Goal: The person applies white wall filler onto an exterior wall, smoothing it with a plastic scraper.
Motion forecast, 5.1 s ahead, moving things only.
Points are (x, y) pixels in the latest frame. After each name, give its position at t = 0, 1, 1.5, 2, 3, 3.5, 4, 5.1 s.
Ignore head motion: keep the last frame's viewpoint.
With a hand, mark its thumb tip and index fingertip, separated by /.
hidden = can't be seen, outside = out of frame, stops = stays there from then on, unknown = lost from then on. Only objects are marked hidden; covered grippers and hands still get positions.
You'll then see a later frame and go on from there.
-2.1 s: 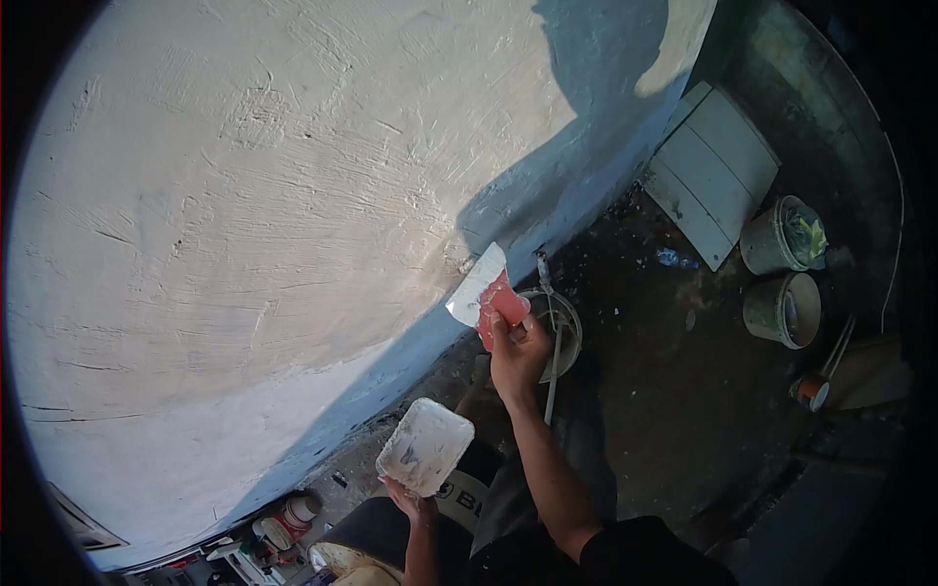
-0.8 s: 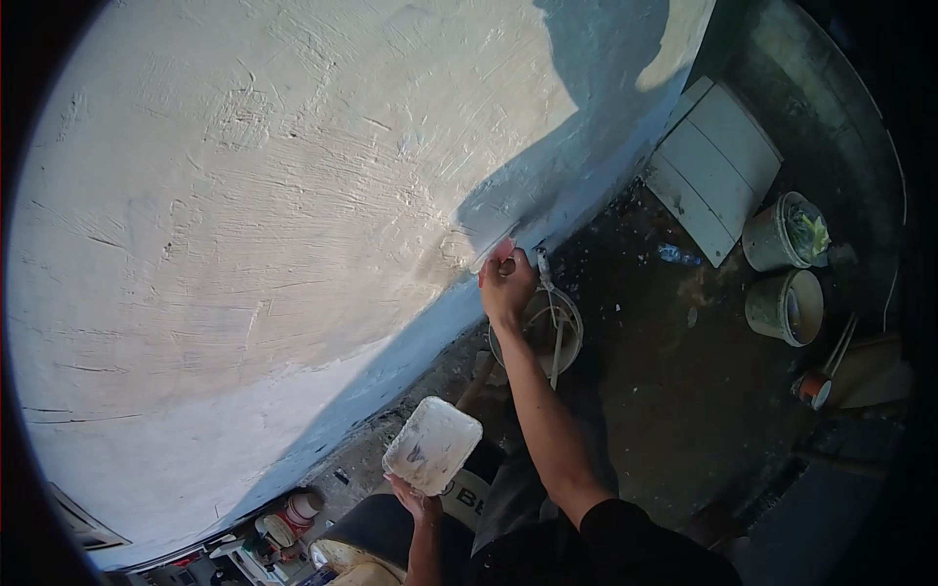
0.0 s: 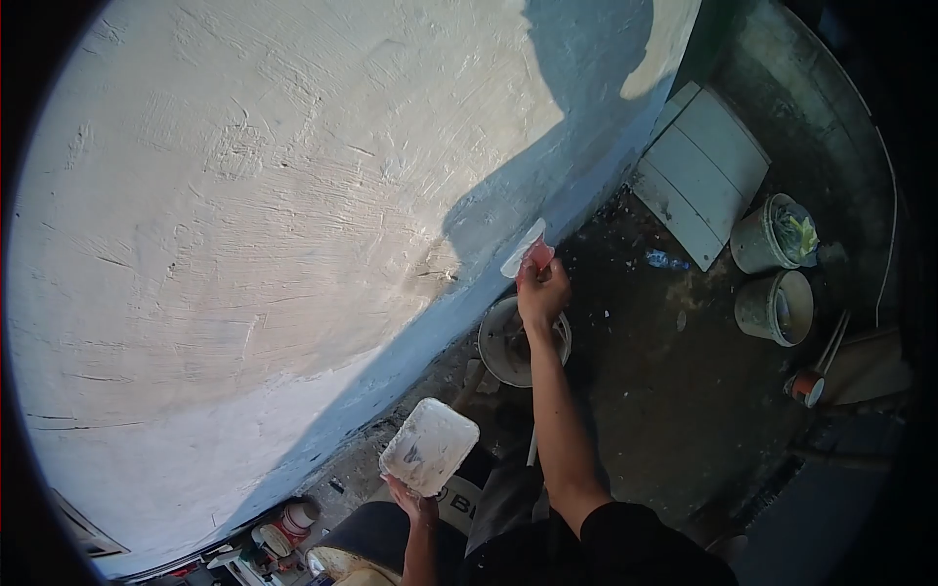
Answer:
red plastic scraper: (529, 253) (543, 390) (578, 377) (565, 374) (507, 436) (514, 458) (516, 456) (518, 507)
white rectangular filler tub: (429, 447) (485, 395) (505, 393) (528, 387) (543, 411) (541, 414) (532, 418) (541, 421)
left hand: (403, 474)/(400, 457) (429, 432)/(441, 413) (448, 434)/(461, 405) (459, 419)/(483, 396) (463, 425)/(493, 402) (461, 432)/(489, 404) (455, 441)/(483, 412) (461, 445)/(485, 416)
right hand: (528, 261)/(531, 259) (564, 384)/(553, 357) (582, 358)/(573, 331) (582, 369)/(562, 338) (528, 427)/(497, 423) (539, 445)/(509, 452) (546, 446)/(512, 445) (541, 497)/(515, 504)

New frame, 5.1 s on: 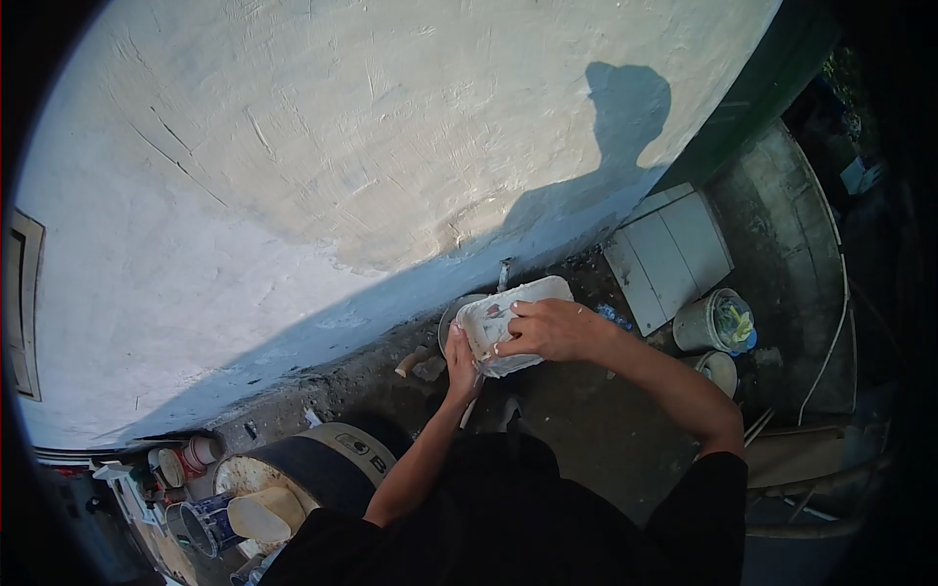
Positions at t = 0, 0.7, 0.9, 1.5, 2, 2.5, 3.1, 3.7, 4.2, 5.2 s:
red plastic scraper: (501, 349) (530, 312) (529, 314) (519, 333) (506, 326) (505, 322) (510, 271) (448, 266) (448, 265) (467, 255)
white rectangular filler tub: (513, 325) (503, 317) (501, 318) (497, 312) (498, 309) (500, 307) (449, 333) (403, 378) (401, 376) (398, 373)
left hand: (455, 327)/(475, 315) (452, 332)/(467, 316) (453, 334)/(463, 315) (454, 332)/(466, 316) (460, 333)/(465, 314) (459, 330)/(464, 312) (404, 347)/(415, 337) (392, 406)/(365, 391) (388, 400)/(361, 388) (384, 397)/(360, 382)
right hand: (519, 341)/(499, 348) (537, 304)/(521, 294) (537, 305)/(522, 293) (525, 321)/(518, 306) (517, 311)/(508, 301) (520, 308)/(514, 300) (525, 273)/(528, 265) (441, 266)/(449, 265) (451, 276)/(456, 273) (463, 263)/(471, 259)

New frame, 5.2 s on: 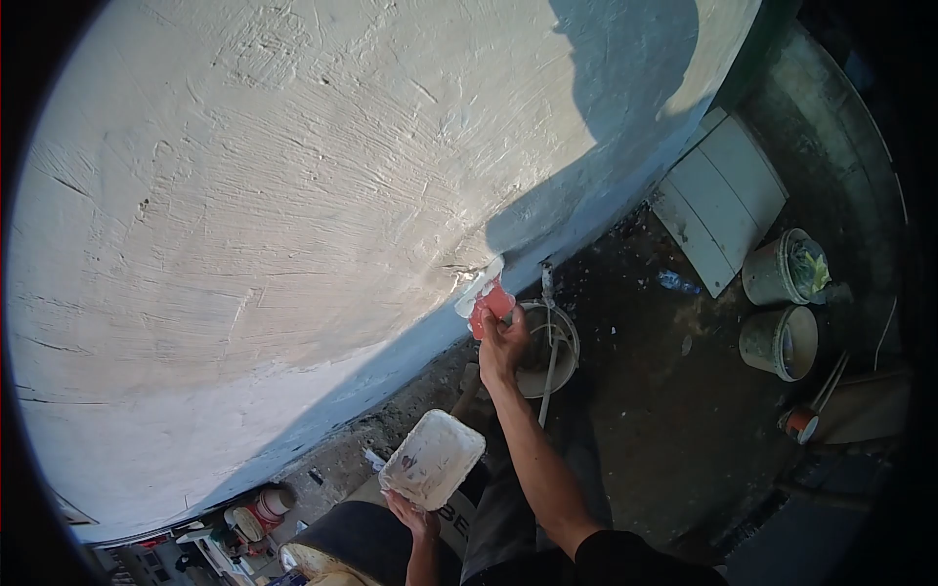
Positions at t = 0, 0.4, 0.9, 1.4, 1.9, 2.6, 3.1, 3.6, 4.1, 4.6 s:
red plastic scraper: (487, 296) (468, 294) (452, 295) (497, 295) (441, 286) (498, 298) (425, 299) (520, 313) (494, 293) (477, 285)
right hand: (484, 310)/(495, 299) (463, 301)/(472, 293) (449, 321)/(462, 313) (494, 300)/(501, 301) (433, 295)/(438, 296) (499, 311)/(506, 308) (407, 317)/(421, 310) (523, 324)/(535, 315) (499, 311)/(510, 299) (483, 306)/(496, 291)

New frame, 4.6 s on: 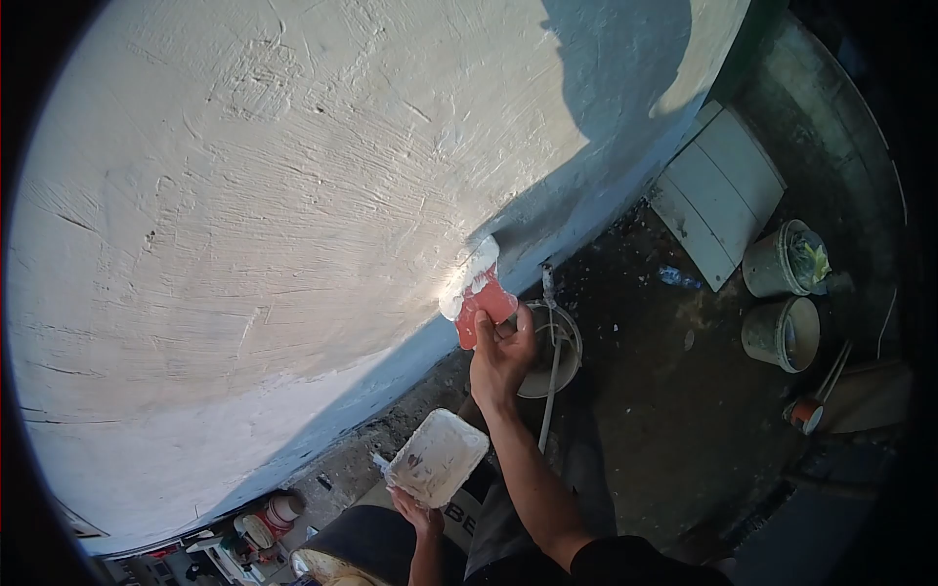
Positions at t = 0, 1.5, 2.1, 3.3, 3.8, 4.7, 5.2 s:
red plastic scraper: (478, 293) (471, 325) (511, 394) (496, 479) (523, 503) (625, 419) (598, 453)
white rectangular filler tub: (438, 459) (444, 443) (499, 418) (523, 444) (535, 445) stops
left hand: (424, 494)/(396, 475) (440, 473)/(402, 460) (445, 445)/(459, 420) (451, 464)/(469, 425) (459, 476)/(470, 433) (465, 511)/(460, 454) (465, 501)/(464, 449)
right hand: (484, 313)/(496, 297) (492, 359)/(505, 345) (540, 409)/(513, 396) (542, 476)/(513, 484) (574, 474)/(532, 495) (645, 398)/(632, 379) (619, 435)/(592, 410)

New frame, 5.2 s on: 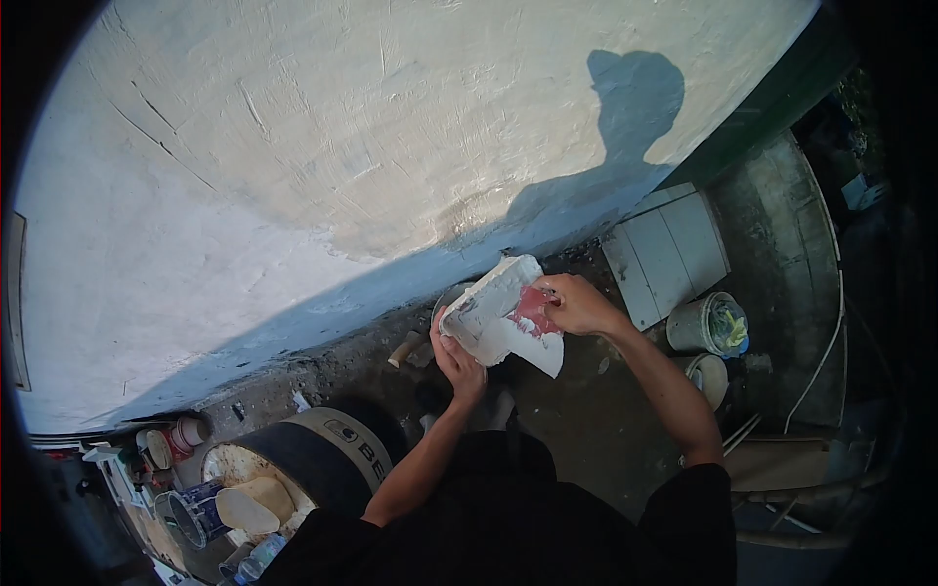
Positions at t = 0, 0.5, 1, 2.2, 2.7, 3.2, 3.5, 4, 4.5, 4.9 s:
red plastic scraper: (533, 322) (512, 335) (494, 326) (445, 222) (471, 255) (477, 243) (462, 234) (467, 228) (488, 244) (451, 212)
white rectangular filler tub: (492, 311) (491, 310) (490, 307) (387, 367) (390, 369) (388, 370) (386, 369) (386, 369) (398, 369) (389, 374)
left hand: (444, 337)/(446, 309) (445, 333)/(449, 310) (447, 337)/(451, 313) (370, 397)/(348, 383) (378, 402)/(348, 385) (373, 399)/(346, 383) (372, 401)/(344, 385) (373, 402)/(343, 384) (385, 394)/(356, 377) (380, 396)/(350, 380)
right hand: (549, 308)/(534, 294) (524, 320)/(511, 305) (510, 313)/(500, 300) (435, 221)/(443, 224) (471, 269)/(481, 269) (474, 248)/(480, 246) (456, 237)/(463, 233) (465, 248)/(468, 245) (485, 249)/(489, 248) (440, 216)/(447, 213)

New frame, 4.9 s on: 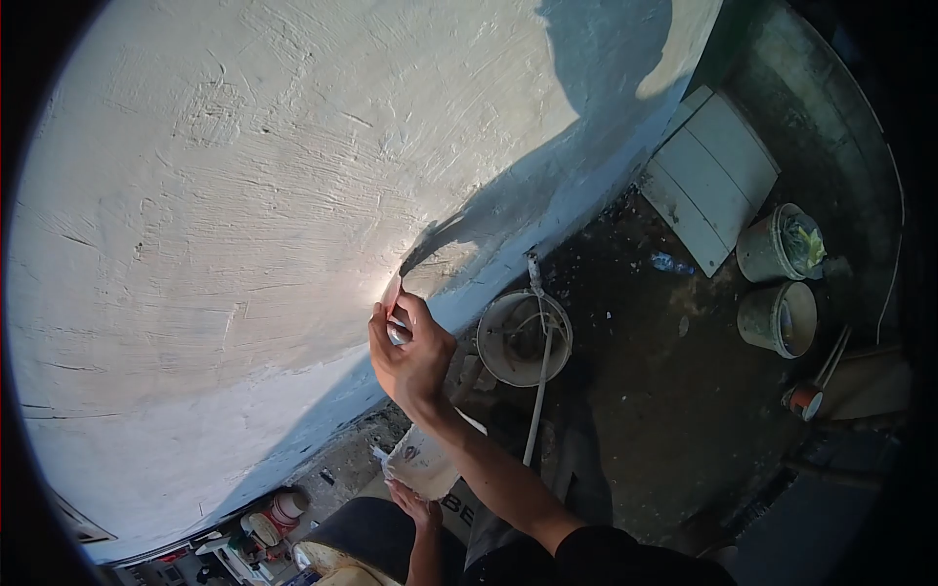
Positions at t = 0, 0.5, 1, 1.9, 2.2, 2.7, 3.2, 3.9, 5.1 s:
red plastic scraper: (391, 294) (502, 327) (534, 359) (526, 371) (531, 355) (539, 345) (537, 325) (584, 301) (592, 324)
white rectangular filler tub: (429, 459) (451, 425) (526, 376) (546, 354) (542, 345) (547, 338) (543, 322) (539, 316) (546, 314)
left hand: (424, 489)/(390, 476) (441, 463)/(405, 452) (467, 400)/(487, 382) (487, 368)/(503, 342) (484, 372)/(494, 344) (491, 364)/(502, 338) (497, 355)/(499, 329) stops
right hand: (376, 308)/(385, 298) (527, 344)/(530, 329) (568, 362)/(546, 346) (558, 351)/(536, 360) (567, 339)/(542, 345) (572, 326)/(551, 331) (565, 315)/(540, 321) (593, 282)/(577, 281) (602, 303)/(586, 298)

